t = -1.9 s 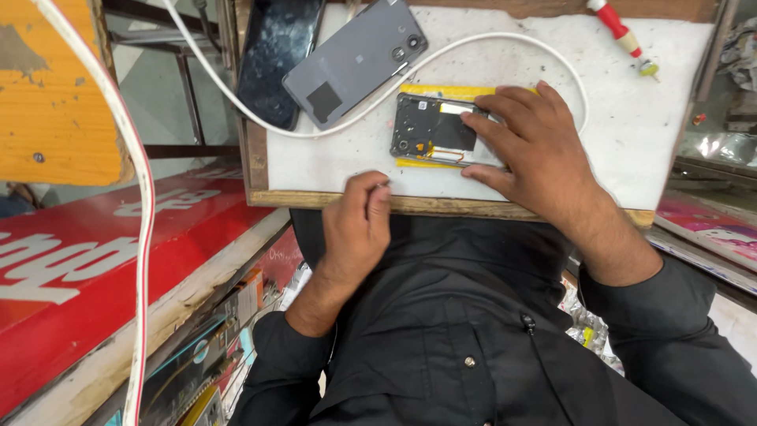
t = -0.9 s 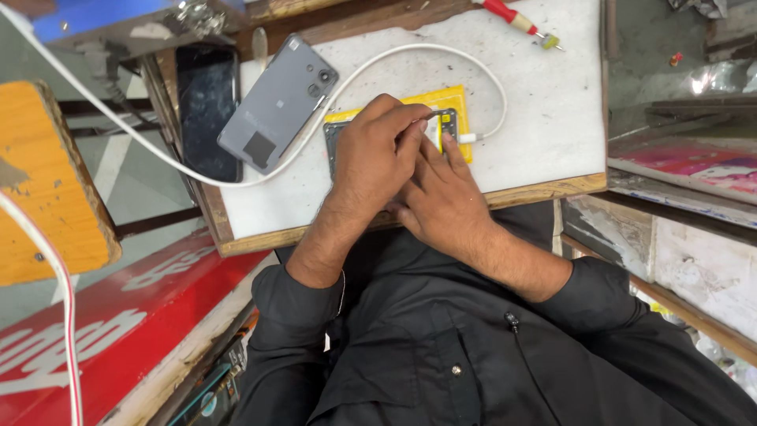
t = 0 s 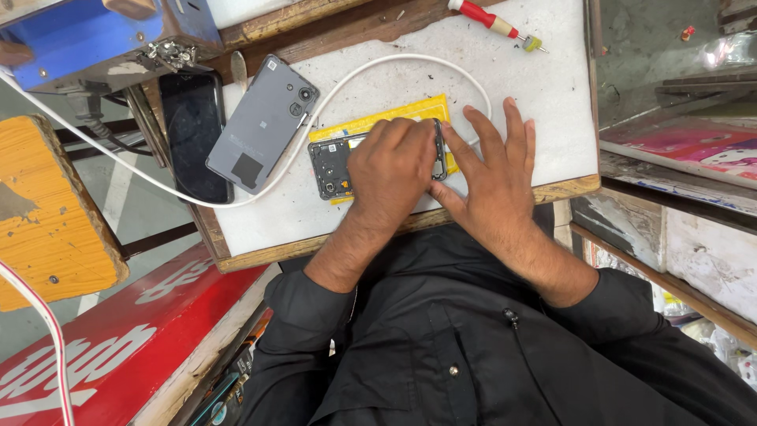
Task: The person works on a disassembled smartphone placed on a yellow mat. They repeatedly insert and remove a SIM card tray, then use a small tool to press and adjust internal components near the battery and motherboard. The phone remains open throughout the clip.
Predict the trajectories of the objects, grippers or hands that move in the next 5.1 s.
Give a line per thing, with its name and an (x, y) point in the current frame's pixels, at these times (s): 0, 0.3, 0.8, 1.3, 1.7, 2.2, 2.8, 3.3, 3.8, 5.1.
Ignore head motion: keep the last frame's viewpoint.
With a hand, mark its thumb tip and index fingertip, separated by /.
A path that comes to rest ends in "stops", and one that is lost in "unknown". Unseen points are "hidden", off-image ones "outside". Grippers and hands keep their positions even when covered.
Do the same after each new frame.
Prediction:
left hand: (430, 135)/(427, 124) (426, 133)/(423, 120) (426, 134)/(425, 121) (427, 135)/(426, 122) (430, 141)/(432, 128) (424, 146)/(432, 131) (347, 183)/(343, 174) (359, 181)/(354, 172) (381, 174)/(378, 165) (386, 146)/(382, 137)
right hand: (431, 191)/(446, 130) (430, 192)/(446, 131) (430, 190)/(444, 132) (429, 191)/(445, 132) (430, 190)/(446, 133) (428, 190)/(446, 131) (444, 144)/(456, 126) (472, 105)/(478, 105) (407, 195)/(406, 119) (403, 198)/(398, 174)

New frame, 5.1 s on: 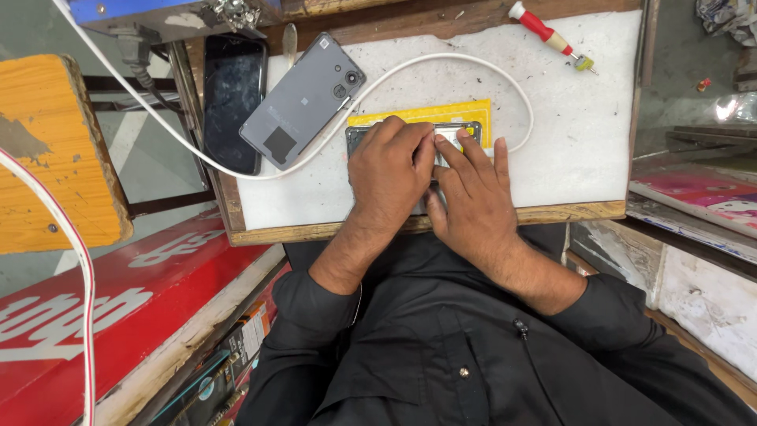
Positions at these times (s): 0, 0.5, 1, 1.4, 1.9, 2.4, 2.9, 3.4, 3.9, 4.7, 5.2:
left hand: (429, 138)/(427, 129) (427, 138)/(425, 131) (428, 138)/(426, 131) (427, 138)/(424, 131) (417, 173)/(420, 160) (422, 174)/(424, 161) stops
right hand: (433, 193)/(434, 169) (434, 193)/(436, 172) (435, 194)/(436, 174) (434, 194)/(436, 173) (434, 195)/(434, 174) (437, 122)/(438, 112) (438, 109)/(438, 111) (430, 126)/(433, 115) (432, 113)/(433, 111) (427, 121)/(431, 114) (433, 94)/(436, 84)

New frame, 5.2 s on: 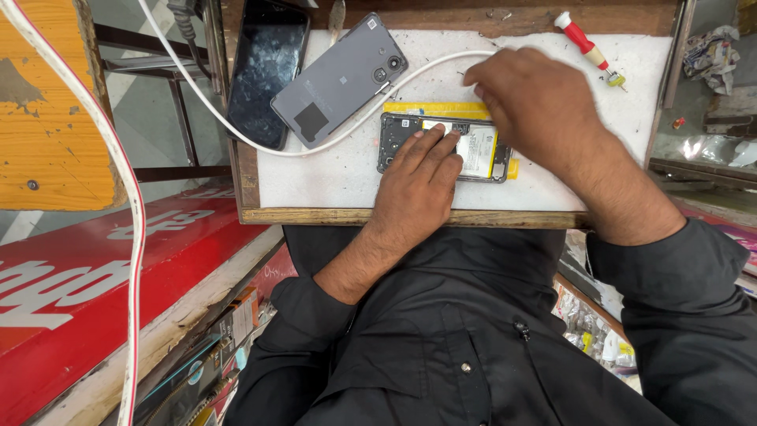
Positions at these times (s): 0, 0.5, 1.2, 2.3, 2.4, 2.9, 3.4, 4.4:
right hand: (476, 92)/(480, 83) (478, 120)/(456, 110) (476, 120)/(447, 109) (473, 123)/(453, 113) (475, 124)/(448, 114) (457, 118)/(445, 105) (454, 118)/(461, 108) (466, 121)/(442, 107)

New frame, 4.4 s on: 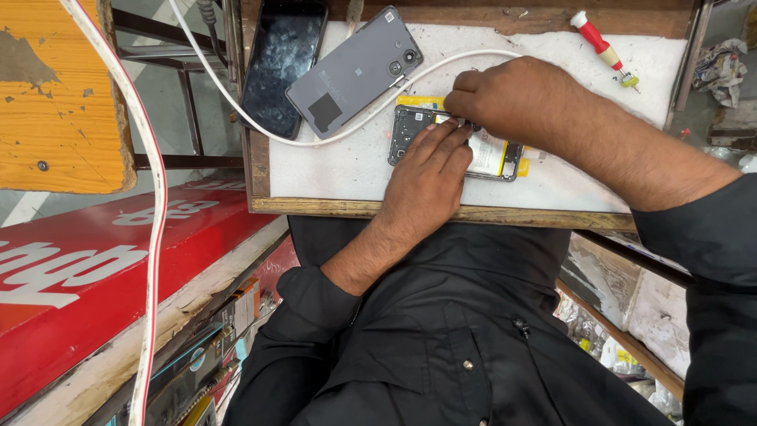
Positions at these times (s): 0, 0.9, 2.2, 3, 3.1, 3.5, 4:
right hand: (481, 116)/(458, 101) (484, 114)/(454, 104) (463, 117)/(456, 103) (472, 116)/(453, 102) (471, 116)/(461, 102) (466, 113)/(446, 100) (455, 111)/(459, 96)

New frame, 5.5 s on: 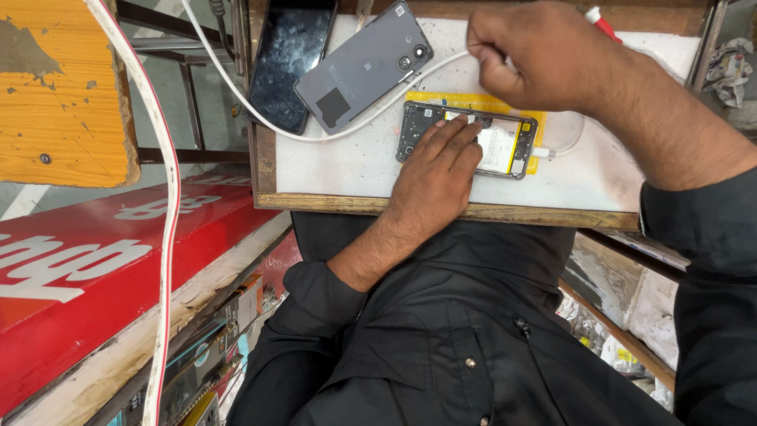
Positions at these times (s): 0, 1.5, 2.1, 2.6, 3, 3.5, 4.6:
right hand: (483, 66)/(486, 58) (468, 112)/(461, 98) (469, 111)/(457, 98) (464, 112)/(456, 98) (474, 116)/(455, 101) (453, 112)/(458, 96) (413, 95)/(419, 91)

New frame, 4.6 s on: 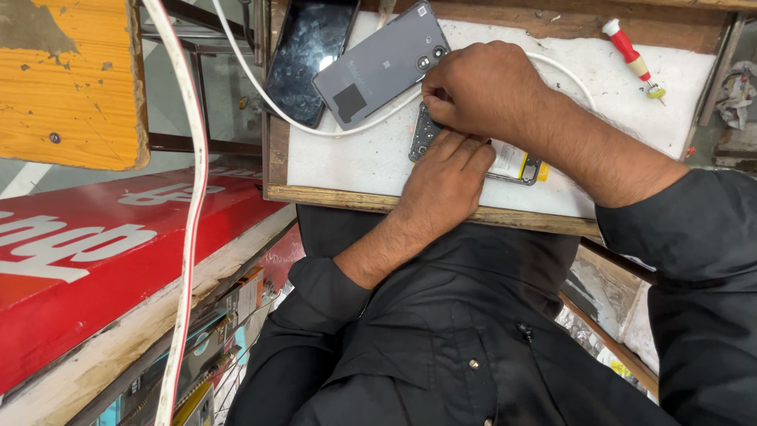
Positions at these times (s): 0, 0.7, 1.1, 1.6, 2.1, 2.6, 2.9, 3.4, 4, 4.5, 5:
left hand: (479, 166)/(487, 152) (426, 128)/(425, 117) (463, 125)/(461, 117) (457, 127)/(457, 119) (461, 125)/(463, 115) (454, 128)/(452, 121) (455, 126)/(455, 120) (451, 129)/(451, 123) (451, 128)/(451, 122) (456, 127)/(456, 119) (458, 123)/(457, 114)
right hand: (433, 100)/(438, 97) (462, 195)/(473, 139) (464, 184)/(467, 142) (463, 185)/(466, 150) stops

